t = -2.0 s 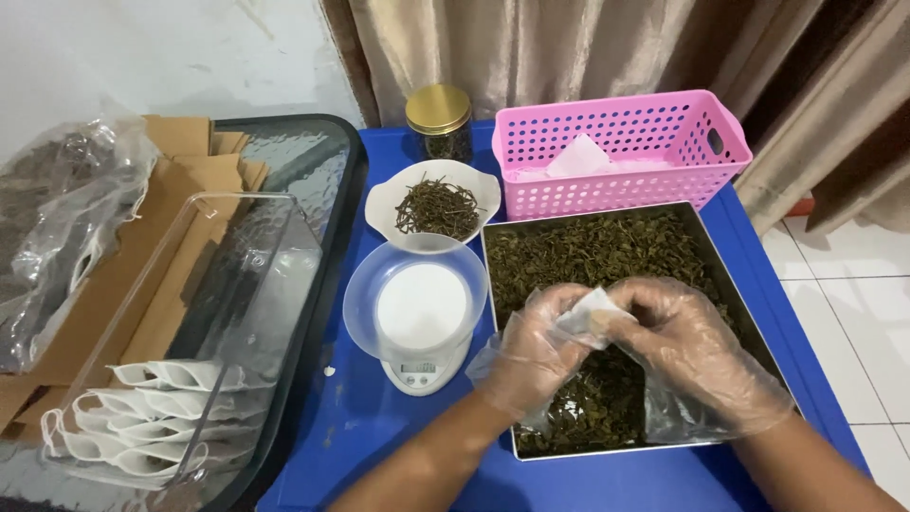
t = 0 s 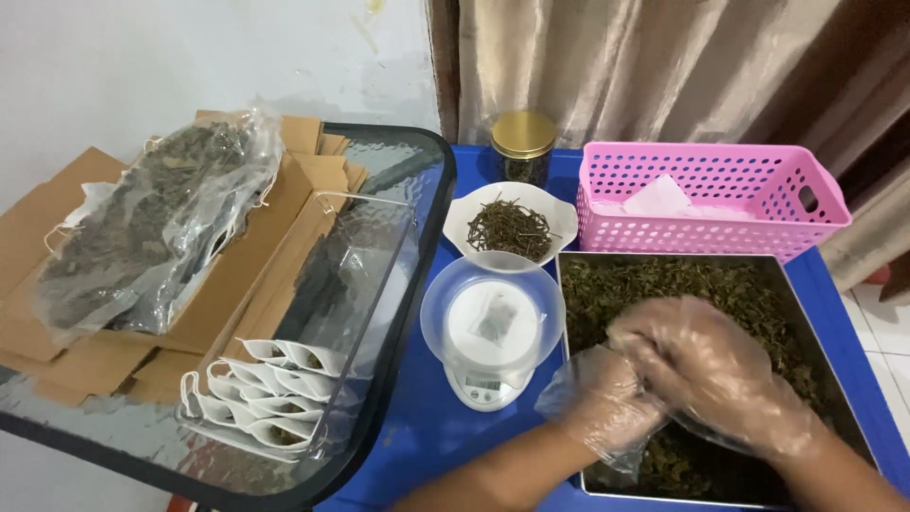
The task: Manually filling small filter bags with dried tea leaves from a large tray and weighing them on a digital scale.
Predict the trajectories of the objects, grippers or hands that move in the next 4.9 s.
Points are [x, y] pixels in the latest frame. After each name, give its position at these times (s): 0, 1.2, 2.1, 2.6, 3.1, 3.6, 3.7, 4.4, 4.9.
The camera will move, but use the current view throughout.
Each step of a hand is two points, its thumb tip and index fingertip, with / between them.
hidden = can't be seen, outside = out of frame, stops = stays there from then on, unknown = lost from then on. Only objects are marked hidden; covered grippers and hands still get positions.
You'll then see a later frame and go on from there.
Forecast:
white filter bag filled with tea: [496, 316] [496, 316] hidden hidden [650, 338] [640, 342] [639, 346] [645, 345] [519, 345]
left hand: [647, 363]/[649, 391] [647, 377]/[654, 371] [495, 273]/[463, 282] [532, 274]/[509, 256] [632, 336]/[653, 284] [638, 334]/[637, 311] [635, 331]/[638, 311] [651, 340]/[649, 324] [626, 360]/[645, 345]
right hand: [622, 338]/[610, 336] [659, 324]/[660, 372] [638, 331]/[632, 329] [638, 338]/[627, 331] [639, 348]/[638, 331] [652, 339]/[649, 331] [653, 342]/[649, 333] [651, 339]/[647, 340] [634, 349]/[630, 343]

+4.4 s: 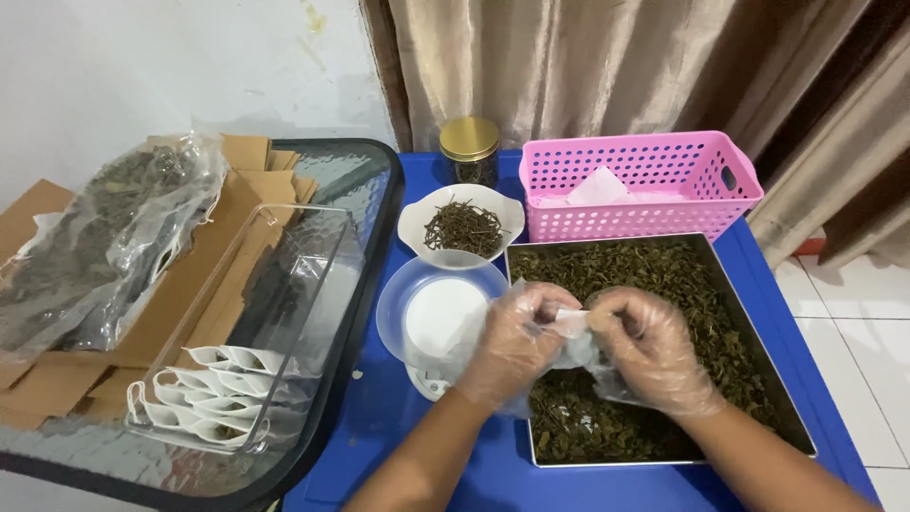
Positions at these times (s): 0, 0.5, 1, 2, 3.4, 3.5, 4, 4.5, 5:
white filter bag filled with tea: [570, 324] [450, 326] [262, 329] [209, 339] [224, 332] [228, 333] [213, 335] [210, 339] [241, 338]
left hand: [581, 321]/[578, 307] [549, 339]/[566, 323] outside/[250, 486] [258, 444]/[50, 423] [252, 451]/[31, 433] [253, 450]/[31, 432] [250, 455]/[45, 426] [253, 452]/[49, 427] outside/[1, 463]
right hand: [588, 321]/[585, 323] [569, 331]/[567, 326] [290, 342]/[300, 343] [143, 331]/[210, 338] [155, 336]/[216, 341] [155, 338]/[203, 336] [155, 320]/[217, 330] [149, 329]/[221, 341] [173, 293]/[198, 306]

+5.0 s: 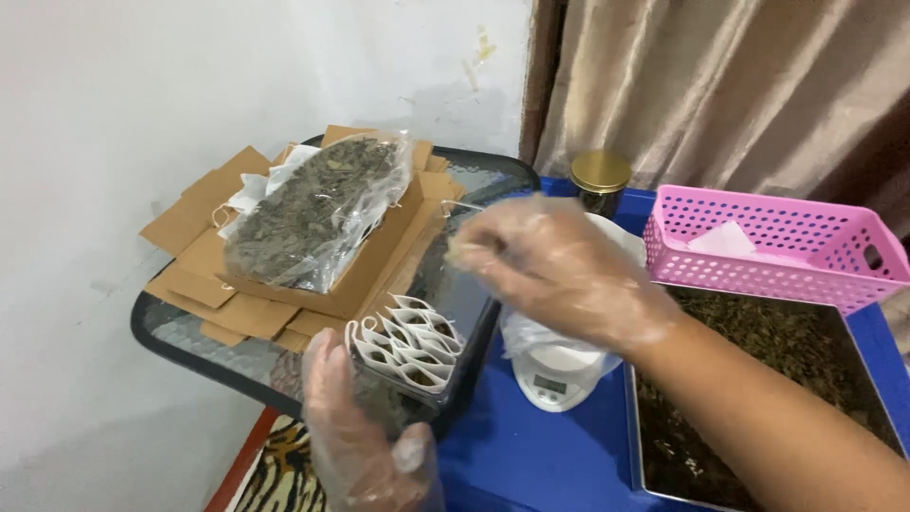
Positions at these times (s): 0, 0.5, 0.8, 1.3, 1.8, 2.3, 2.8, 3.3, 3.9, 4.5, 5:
white drawstring filter bag: hidden hidden hidden hidden hidden hidden hidden hidden [779, 201] [800, 323] [760, 374]
white drawstring filter bag: hidden hidden hidden hidden hidden hidden hidden hidden [782, 201] [813, 323] [778, 375]
left hand: [420, 439]/[332, 355] [642, 497]/outside [823, 459]/[747, 440] [761, 463]/[755, 410] [765, 468]/[751, 421] [770, 464]/[761, 416] [756, 464]/[755, 422] [753, 466]/[743, 422] [764, 467]/[758, 423] [761, 396]/[769, 380] [736, 378]/[732, 360]
right hand: [457, 256]/[462, 271] [707, 442]/[737, 468] outside outside [800, 396]/[789, 389] [747, 257]/[742, 269] [781, 210]/[805, 244] [720, 262]/[720, 254] [778, 225]/[778, 219] [810, 329]/[781, 323] [755, 397]/[758, 420]

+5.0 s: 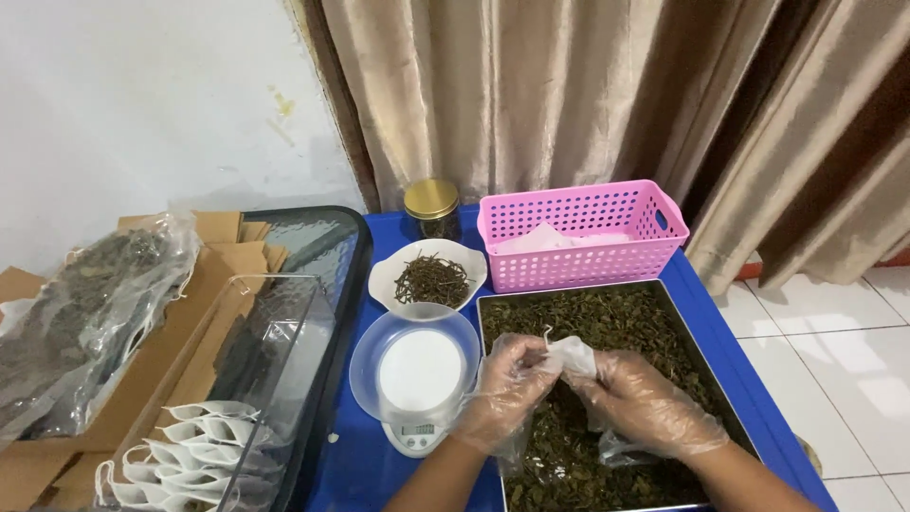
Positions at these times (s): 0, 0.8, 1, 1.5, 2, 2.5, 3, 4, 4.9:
white drawstring filter bag: [570, 356] [551, 351] [551, 351] [547, 356] [541, 350] [548, 353] [559, 352] [563, 361] [559, 354]
white drawstring filter bag: [573, 356] [551, 343] [553, 341] [573, 336] [580, 346] [599, 195] [565, 225] stops
left hand: [556, 365]/[550, 349] [552, 364]/[557, 346] [546, 364]/[531, 359] [551, 364]/[540, 342] [543, 366]/[537, 341] [558, 363]/[552, 353] [555, 377]/[553, 358] [553, 364]/[542, 365] [561, 370]/[552, 381]
right hand: [568, 380]/[575, 402] [571, 377]/[562, 328] [566, 379]/[557, 352] [595, 353]/[591, 328] [612, 345]/[595, 342] [619, 228]/[611, 226] [551, 365]/[540, 360] [583, 355]/[576, 342] [569, 366]/[563, 367]

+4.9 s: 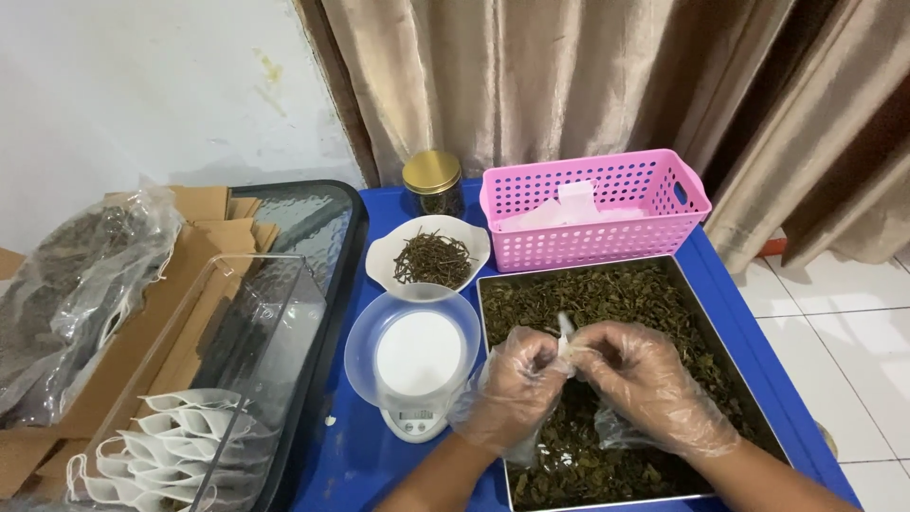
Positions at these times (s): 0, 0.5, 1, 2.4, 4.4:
left hand: [567, 358]/[556, 370] [575, 361]/[573, 362] [563, 358]/[567, 362] [568, 355]/[562, 360] [567, 376]/[567, 390]
right hand: [575, 355]/[569, 355] [572, 359]/[570, 371] [577, 352]/[572, 363] [566, 364]/[557, 372] [586, 359]/[578, 349]

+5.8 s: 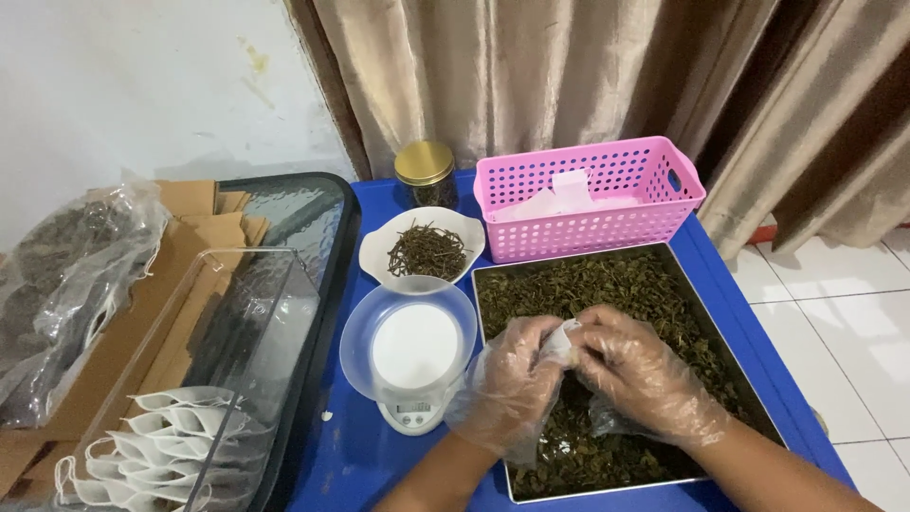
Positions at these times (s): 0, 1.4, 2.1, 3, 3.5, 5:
white drawstring filter bag: [560, 343] [564, 353] [569, 357] [564, 362] [570, 352] [545, 346]
left hand: [559, 348]/[560, 329] [567, 349]/[567, 346] [570, 351]/[577, 354] [573, 374]/[580, 360] [574, 372]/[574, 363] [552, 344]/[548, 350]
right hand: [567, 361]/[556, 341] [556, 366]/[549, 345] [554, 374]/[535, 335] [543, 380]/[534, 351] [554, 367]/[555, 372] [601, 388]/[613, 348]

